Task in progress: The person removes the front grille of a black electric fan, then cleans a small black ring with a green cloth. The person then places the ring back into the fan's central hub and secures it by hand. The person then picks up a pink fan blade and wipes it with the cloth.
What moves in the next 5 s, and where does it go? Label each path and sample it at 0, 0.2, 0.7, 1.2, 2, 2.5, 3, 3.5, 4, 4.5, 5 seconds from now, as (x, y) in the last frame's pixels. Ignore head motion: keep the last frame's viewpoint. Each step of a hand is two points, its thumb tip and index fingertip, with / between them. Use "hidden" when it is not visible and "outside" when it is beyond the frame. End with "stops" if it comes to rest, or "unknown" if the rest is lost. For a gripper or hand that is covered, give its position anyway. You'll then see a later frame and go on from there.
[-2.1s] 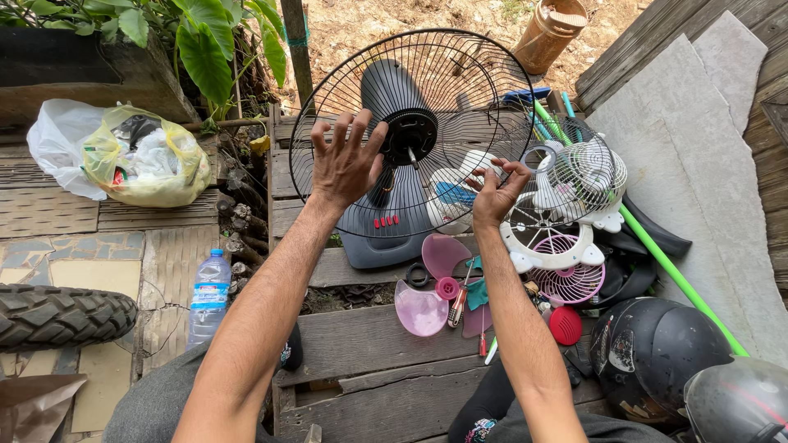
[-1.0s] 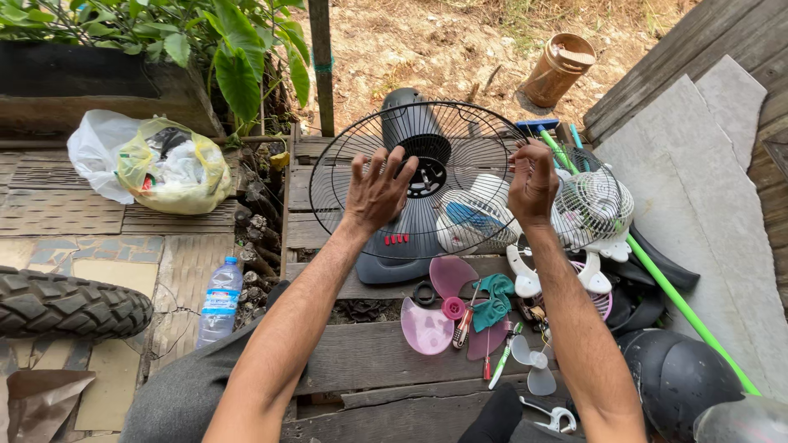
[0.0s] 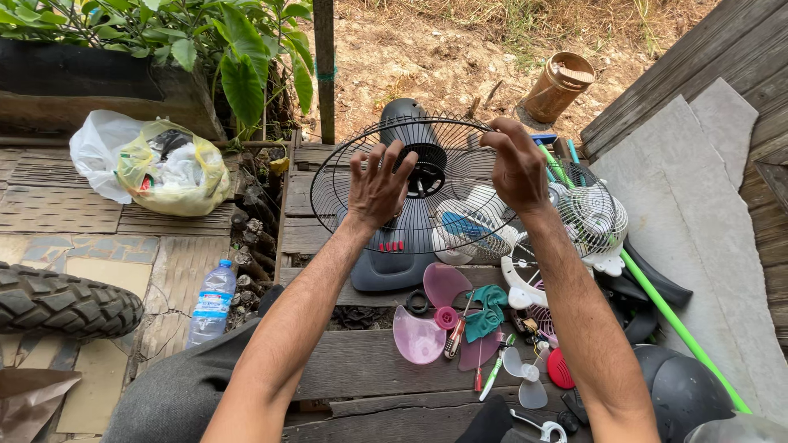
black wire fan grille: (419, 185) (420, 182) (418, 175) (419, 172) (424, 169) (429, 169) (430, 170) (416, 170) (417, 170) (417, 165) (424, 162)
black electric fan body: (399, 199) (400, 196) (399, 197) (397, 196) (399, 197) (404, 200) (402, 204) (406, 203) (403, 191) (400, 181) (403, 180)
left hand: (399, 179)/(411, 155) (401, 178)/(411, 154) (403, 176)/(413, 146) (401, 157)/(418, 131) (402, 145)/(430, 120) (401, 136)/(436, 114) (403, 135)/(429, 127) (412, 157)/(424, 135) (407, 160)/(398, 178) (407, 156)/(421, 178) (412, 158)/(430, 173)
right hand: (499, 137)/(489, 138) (500, 135)/(489, 134) (504, 129)/(496, 129) (513, 136)/(511, 137) (522, 141)/(521, 142) (519, 132)/(520, 132) (486, 155)/(500, 139) (457, 167)/(479, 148) (448, 179)/(458, 144) (432, 189)/(430, 156) (436, 166)/(425, 187)

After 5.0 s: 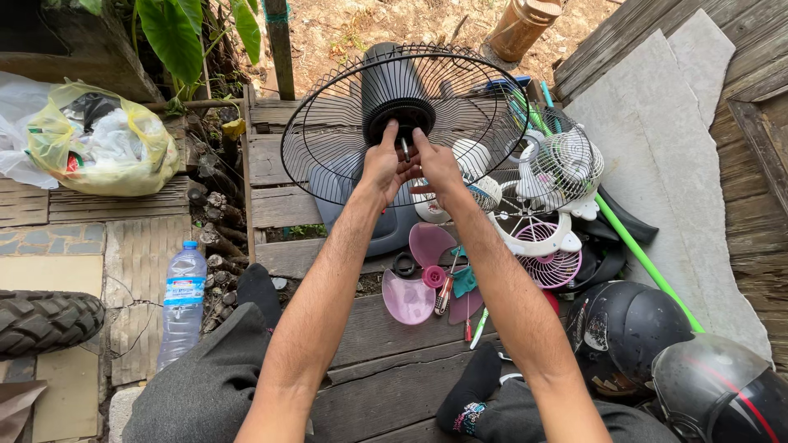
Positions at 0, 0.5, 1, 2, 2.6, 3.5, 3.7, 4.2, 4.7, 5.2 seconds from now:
black wire fan grille: (404, 128) (394, 126) (392, 106) (400, 88) (400, 80) (402, 82) (403, 85) (406, 89) (404, 83) (391, 100)
black electric fan body: (382, 150) (382, 145) (376, 133) (373, 123) (373, 114) (377, 119) (376, 118) (376, 118) (374, 116) (374, 138)
left hand: (391, 124)/(411, 140) (385, 116)/(398, 145) (384, 99)/(403, 121) (388, 79)/(404, 106) (386, 72)/(407, 98) (390, 76)/(409, 104) (390, 77)/(412, 97) (390, 80)/(416, 98) (388, 85)/(410, 105) (392, 145)/(400, 160)
right hand: (419, 133)/(407, 156) (422, 128)/(390, 159) (417, 104)/(395, 115) (422, 86)/(398, 103) (422, 81)/(413, 101) (420, 62)/(426, 85) (421, 65)/(425, 83) (418, 72)/(421, 88) (425, 76)/(426, 90) (439, 139)/(440, 142)

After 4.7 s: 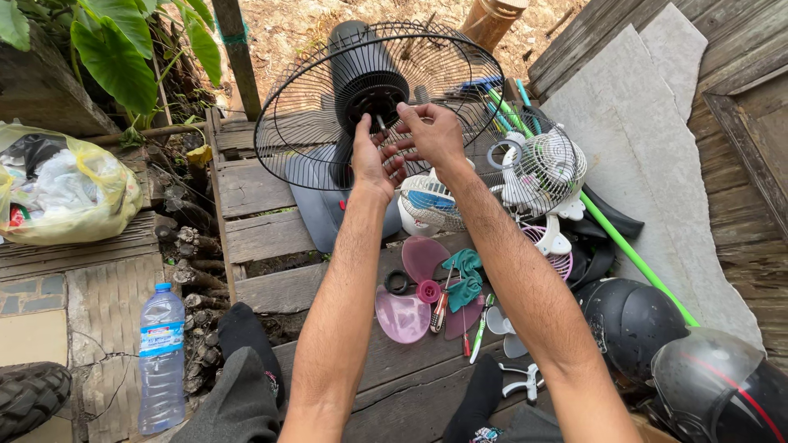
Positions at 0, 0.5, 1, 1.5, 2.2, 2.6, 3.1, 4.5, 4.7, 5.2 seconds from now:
black electric fan body: (350, 138) (347, 159) stops
small black ring: (396, 282) (396, 282) hidden hidden (403, 251) (417, 243) (497, 264) (756, 311) (738, 298) (666, 230)
green and white toothbrush: (480, 329) (480, 329) (480, 329) (480, 329) (480, 329) (482, 313) (503, 280) (729, 267) outside (702, 239)
left hand: (362, 116)/(388, 132) (372, 174)/(382, 187) (424, 274)/(411, 266) (416, 277)/(412, 261) (401, 270)/(404, 259) (422, 260)/(416, 251) (483, 250)/(493, 253) (710, 275)/(700, 241) (663, 277)/(683, 233) (615, 194)/(619, 194)
right hand: (402, 105)/(404, 118) (423, 172)/(425, 173) (468, 267)/(471, 259) (482, 278)/(488, 271) (489, 278)/(491, 272) (490, 275)/(497, 268) (526, 257)/(525, 251) (721, 256)/(693, 232) outside/(760, 233) (702, 259)/(700, 230)

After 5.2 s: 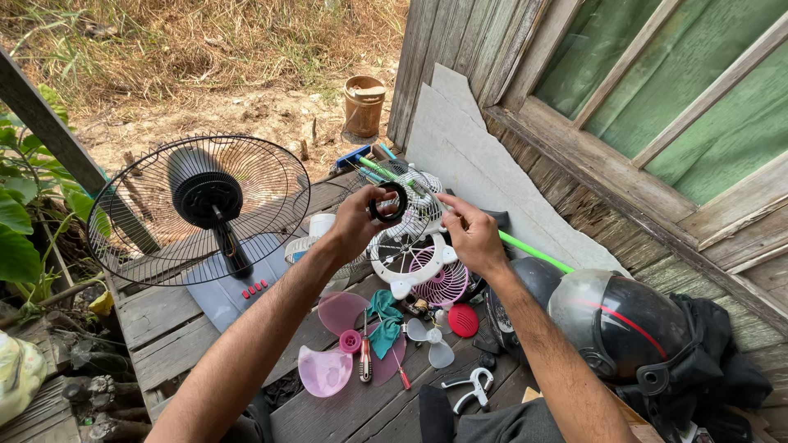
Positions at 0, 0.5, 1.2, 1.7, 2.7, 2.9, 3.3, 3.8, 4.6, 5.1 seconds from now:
small black ring: (388, 202) (394, 200) (402, 202) (390, 204) (383, 215) (389, 221) (384, 216) (384, 213) (382, 215) (381, 220)
green and white toothbrush: (436, 201) (419, 207) (415, 213) (421, 212) (413, 232) (419, 229) (414, 233) (406, 213) (408, 230) (404, 218)
left hand: (380, 192)/(390, 192) (379, 198)/(386, 201) (399, 205)/(386, 192) (379, 193)/(380, 192) (392, 234)/(389, 195) (393, 245)/(398, 203) (391, 238)/(396, 196) (389, 220)/(388, 195) (386, 241)/(385, 195) (368, 204)/(385, 222)
right hand: (446, 214)/(440, 195) (432, 220)/(426, 203) (422, 227)/(417, 211) (427, 221)/(417, 206) (422, 238)/(416, 230) (430, 232)/(418, 232) (426, 236)/(417, 238) (417, 222)/(414, 212) (419, 235)/(414, 230) (417, 224)/(414, 213)

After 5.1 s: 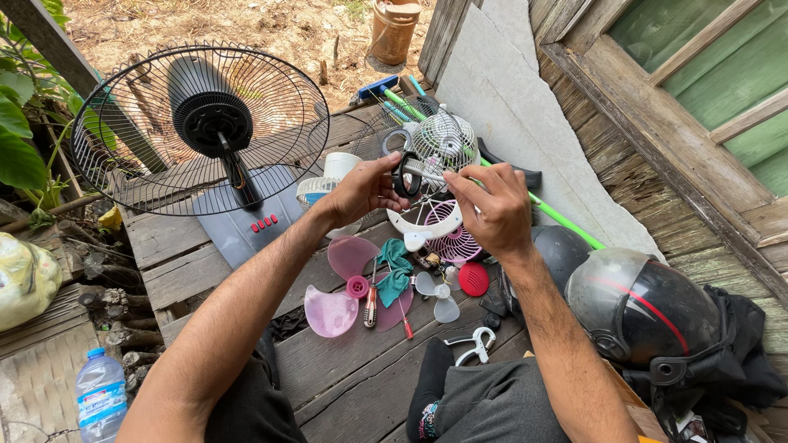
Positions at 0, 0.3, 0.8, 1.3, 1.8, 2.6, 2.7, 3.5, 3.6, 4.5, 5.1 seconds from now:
small black ring: (406, 176) (401, 171) (402, 170) (407, 174) (413, 182) (402, 173) (402, 176) (390, 164) (390, 165) (382, 162) (372, 172)
green and white toothbrush: (437, 180) (432, 191) (436, 186) (442, 190) (446, 193) (448, 174) (440, 173) (416, 182) (416, 181) (407, 166) (389, 172)
left hand: (394, 156)/(410, 179) (392, 162)/(403, 154) (400, 200)/(403, 147) (405, 205)/(404, 160) (410, 210)/(414, 162) (384, 177)/(401, 149) (385, 179)/(405, 152) (380, 173)/(387, 142) (380, 171)/(388, 142) (367, 168)/(376, 140) (359, 174)/(364, 145)
right hand: (450, 188)/(448, 175) (445, 200)/(442, 189) (448, 196)/(447, 184) (454, 195)/(449, 197) (452, 200)/(455, 188) (457, 187)/(459, 174) (450, 189)/(451, 175) (424, 196)/(423, 183) (424, 196)/(423, 183) (416, 183)/(419, 171) (400, 190)/(400, 176)

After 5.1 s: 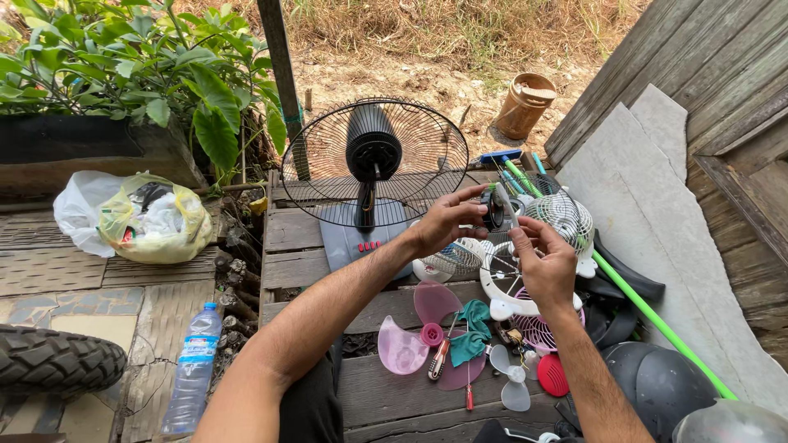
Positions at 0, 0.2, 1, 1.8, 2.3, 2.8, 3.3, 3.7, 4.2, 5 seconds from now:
small black ring: (491, 210) (493, 209) (479, 205) (492, 222) (498, 214) (498, 217) (494, 215) (493, 214) (499, 227) (510, 241)
green and white toothbrush: (508, 214) (518, 213) (509, 223) (528, 232) (540, 232) (536, 236) (538, 230) (538, 231) (548, 227) (549, 234)
left hand: (481, 208)/(489, 187) (482, 209)/(491, 189) (483, 221)/(482, 187) (493, 200)/(487, 219) (491, 188)/(481, 215) (496, 188)/(484, 217) (491, 188)/(479, 214) (491, 188)/(479, 213) (493, 188)/(487, 222) (507, 199)/(494, 237)
right hand: (514, 232)/(517, 221) (520, 229)/(524, 218) (524, 238)/(524, 228) (537, 243)/(539, 234) (547, 246)/(550, 237) (543, 246)/(544, 237) (542, 245)/(542, 236) (547, 249)/(548, 238) (555, 243)/(554, 235) (558, 243)/(559, 235)

